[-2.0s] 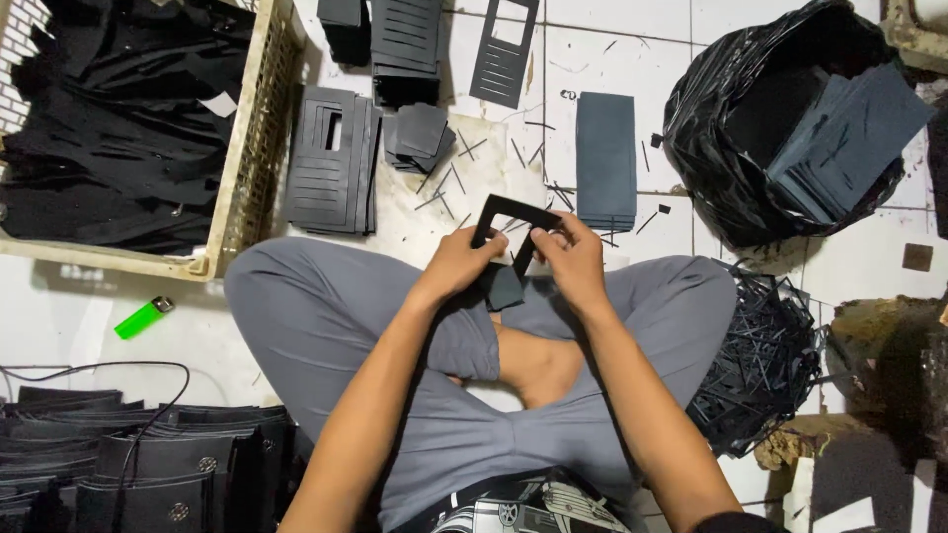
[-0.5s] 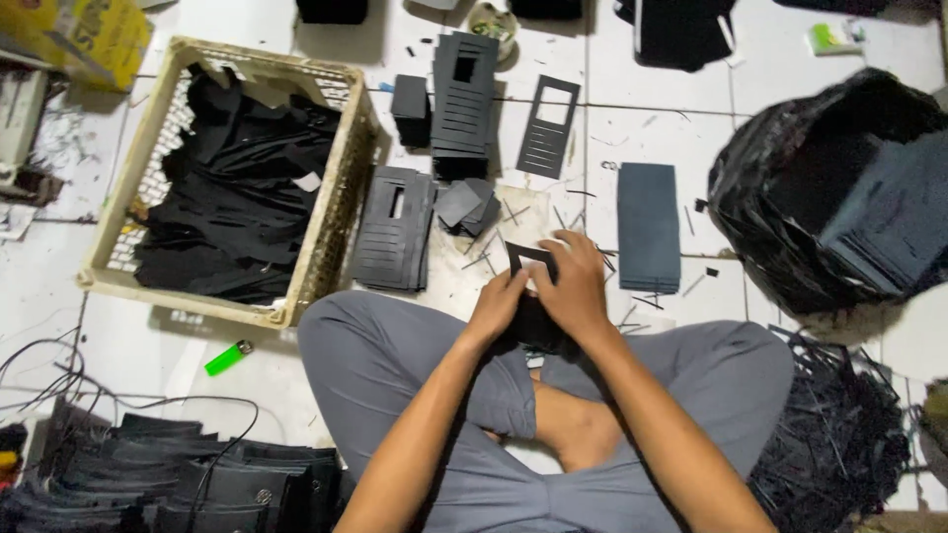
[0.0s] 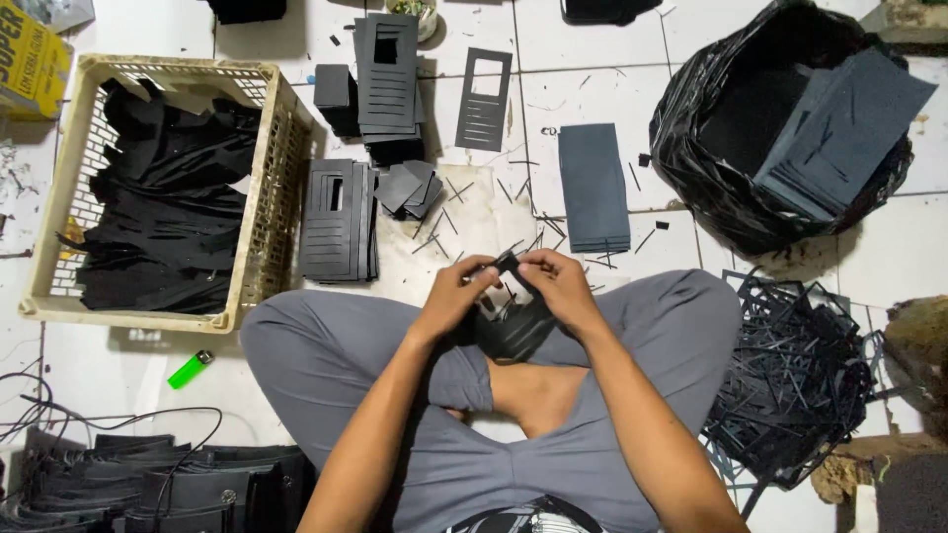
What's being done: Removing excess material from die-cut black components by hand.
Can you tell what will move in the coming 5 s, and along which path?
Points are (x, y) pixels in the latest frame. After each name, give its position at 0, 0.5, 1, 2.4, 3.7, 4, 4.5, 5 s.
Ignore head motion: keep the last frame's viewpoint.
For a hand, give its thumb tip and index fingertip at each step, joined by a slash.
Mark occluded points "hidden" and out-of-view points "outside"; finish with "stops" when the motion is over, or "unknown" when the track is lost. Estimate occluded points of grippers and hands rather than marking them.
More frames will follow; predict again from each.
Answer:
black slotted panel with window: (511, 315) (503, 319) (492, 305) (486, 298) (496, 258) (420, 217) (474, 227) (512, 250)
thin black border trim: hidden hidden hidden (481, 244) (510, 313) (522, 287) (521, 290) hidden
left hand: (494, 273)/(497, 265) (501, 284)/(500, 284) (484, 260)/(486, 264) (464, 256)/(477, 260) (489, 256)/(480, 268) (404, 231)/(408, 221) (465, 247)/(466, 241) (489, 269)/(495, 267)
right hand: (521, 269)/(518, 258) (508, 271)/(506, 270) (529, 262)/(515, 271) (505, 296)/(504, 287) (520, 287)/(527, 310) (522, 311)/(518, 320) (546, 246)/(538, 239) (526, 264)/(527, 271)

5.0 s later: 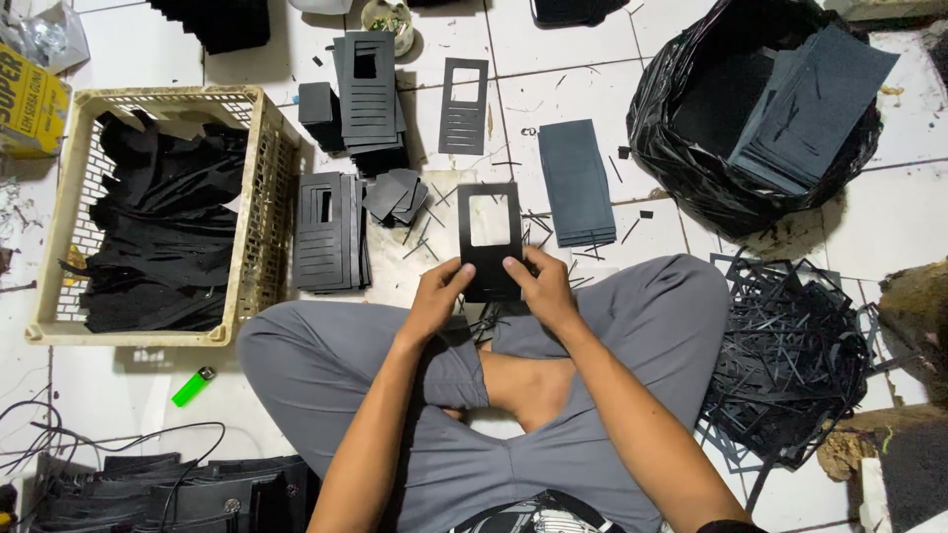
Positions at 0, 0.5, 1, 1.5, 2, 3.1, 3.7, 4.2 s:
black slotted panel with window: (490, 249) (481, 260) (476, 255) (465, 263) (481, 260) (472, 287) (471, 267) (474, 264)
left hand: (469, 268)/(476, 266) (466, 262)/(467, 272) (471, 263)/(470, 275) (433, 252)/(441, 253) (461, 257)/(463, 256) (463, 266)/(464, 272) (479, 271)/(473, 278) (474, 263)/(472, 271)
right hand: (504, 261)/(506, 268) (501, 259)/(497, 262) (482, 262)/(486, 252) (513, 249)/(510, 258) (501, 261)/(498, 265) (477, 288)/(474, 289) (483, 279)/(482, 278) (482, 275)/(482, 272)

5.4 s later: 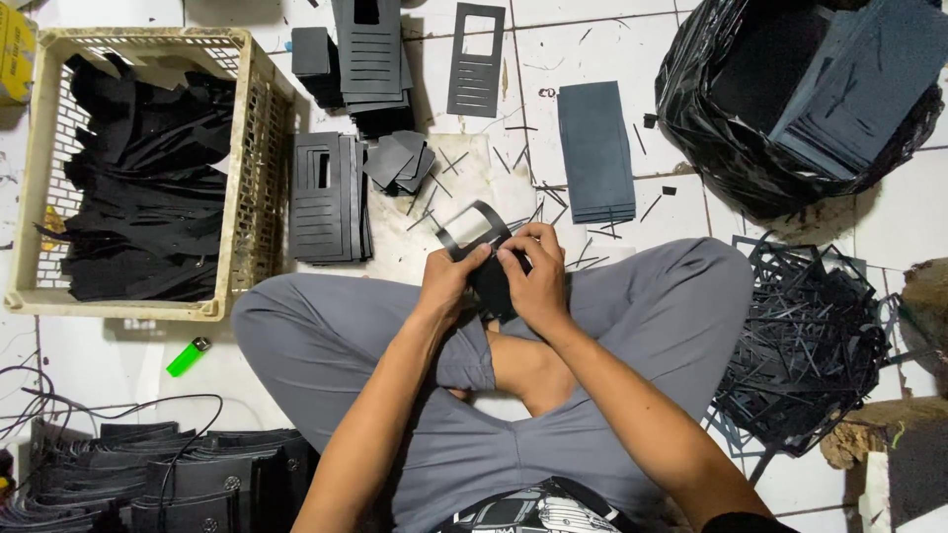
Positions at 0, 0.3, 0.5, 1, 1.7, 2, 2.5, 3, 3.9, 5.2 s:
black slotted panel with window: (484, 255) (478, 247) (454, 236) (479, 238) (479, 244) (485, 250) (490, 248) (488, 243) (497, 247) (483, 237)
left hand: (492, 245)/(487, 256) (482, 243)/(475, 250) (452, 229)/(448, 234) (482, 236)/(480, 239) (485, 249)/(486, 257) (487, 248)/(487, 256) (482, 238)/(486, 250) (484, 253)/(479, 245) (493, 255)/(489, 260) (485, 243)/(485, 251)
right hand: (498, 251)/(503, 251) (499, 253)/(503, 257) (522, 248)/(520, 250) (522, 241)/(519, 229) (500, 258)/(500, 262) (503, 259)/(497, 256) (500, 255)/(509, 234) (507, 259)/(508, 258) (510, 257)/(508, 265) (495, 262)/(493, 247)

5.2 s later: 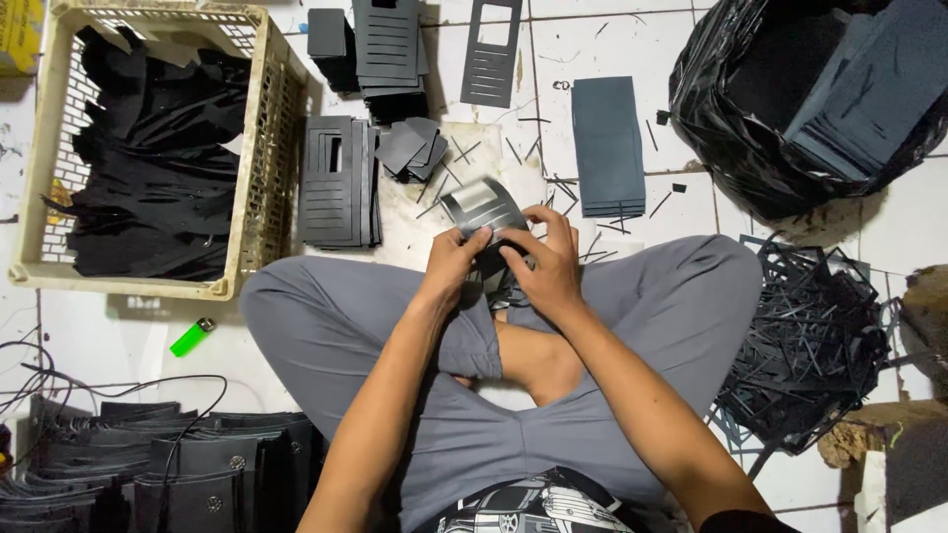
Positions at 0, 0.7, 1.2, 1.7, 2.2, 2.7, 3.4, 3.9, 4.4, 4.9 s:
black slotted panel with window: (487, 222) (475, 215) (488, 227) (481, 234) (481, 224) (467, 219) (484, 224) (481, 214) (472, 217) (496, 232)
left hand: (488, 228)/(488, 236) (474, 217)/(475, 225) (500, 234)/(493, 239) (493, 234)/(490, 241) (484, 223)/(483, 234) (471, 221)/(471, 226) (503, 233)/(491, 242) (489, 234)/(484, 239) (489, 228)/(486, 236) (486, 232)/(491, 246)
right hand: (500, 246)/(498, 231) (544, 230)/(541, 223) (505, 245)/(506, 247) (506, 245)/(503, 240) (497, 243)/(525, 198) (540, 229)/(536, 226) (502, 241)/(502, 243) (506, 242)/(502, 242) (495, 242)/(495, 237) (554, 213)/(532, 212)

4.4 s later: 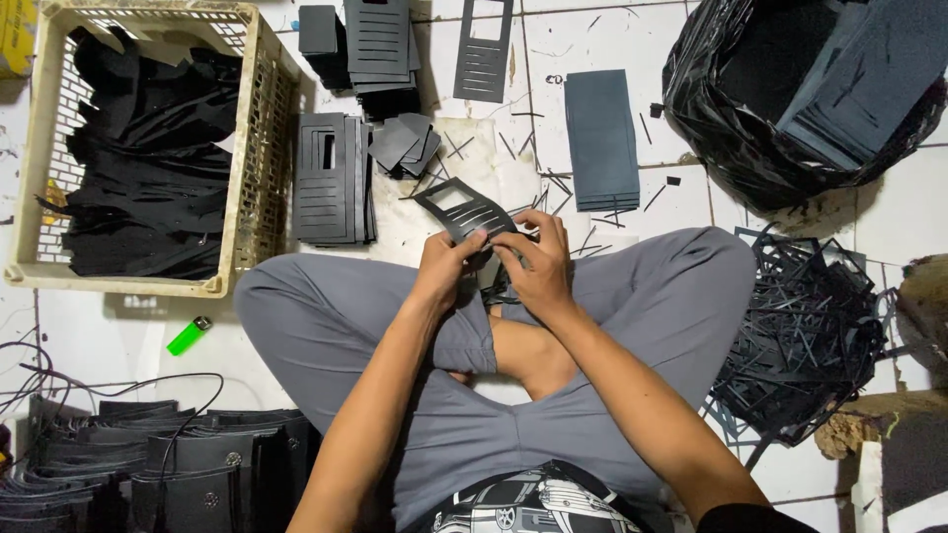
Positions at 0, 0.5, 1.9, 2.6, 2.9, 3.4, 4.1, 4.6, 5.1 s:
black slotted panel with window: (471, 219) (496, 234) (326, 176) stops
black slotted panel with blue-grey back: (601, 136) (601, 136) (601, 136) (597, 152) (592, 162) (482, 269) (486, 281) (493, 260) (511, 283)
small dark square cutout: hidden hidden hidden hidden hidden (518, 227) (424, 142) stops
left hand: (488, 231)/(485, 238) (485, 235)/(489, 249) (435, 215)/(441, 204) (485, 228)/(492, 220) (500, 240)/(494, 201) (494, 222)/(486, 262) (475, 237)/(481, 245) (509, 223)/(510, 222) (513, 227)/(513, 234)
right hand: (493, 245)/(494, 240) (554, 215)/(532, 214) (617, 202)/(634, 187) (617, 202)/(624, 190) (618, 194)/(616, 191) (507, 253)/(521, 206) (443, 166)/(478, 125) (547, 214)/(545, 206) (533, 215)/(523, 217)

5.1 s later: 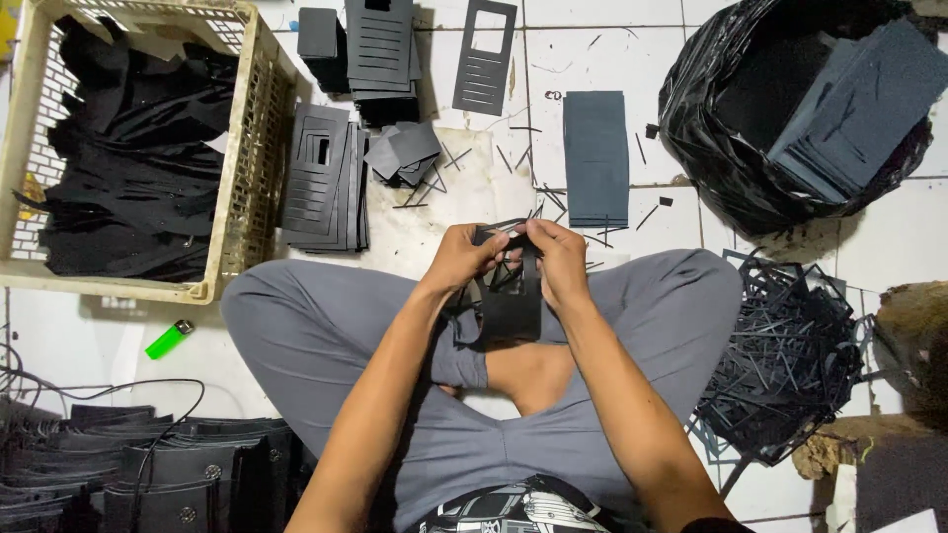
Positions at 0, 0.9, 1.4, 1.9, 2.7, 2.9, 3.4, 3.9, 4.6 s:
black slotted panel with blue-grey back: (508, 293) (487, 302) (490, 301) (538, 280) (442, 209) (431, 206) (493, 224) (495, 247) (490, 243)
thin black border trim: hidden hidden hidden (526, 239) (507, 257) (506, 258) (510, 311) stops
left hand: (509, 235)/(509, 242) (481, 216)/(494, 227) (468, 221)/(493, 226) (495, 213)/(469, 216) (427, 196)/(430, 198) (408, 198)/(414, 202) (475, 233)/(473, 232) (500, 245)/(495, 243) (495, 235)/(495, 237)
right hand: (530, 224)/(519, 225) (511, 231)/(513, 258) (496, 238)/(498, 258) (604, 217)/(588, 234) (472, 288)/(489, 315) (470, 301)/(492, 321) (543, 227)/(521, 229) (509, 253)/(507, 248) (502, 255)/(505, 250)

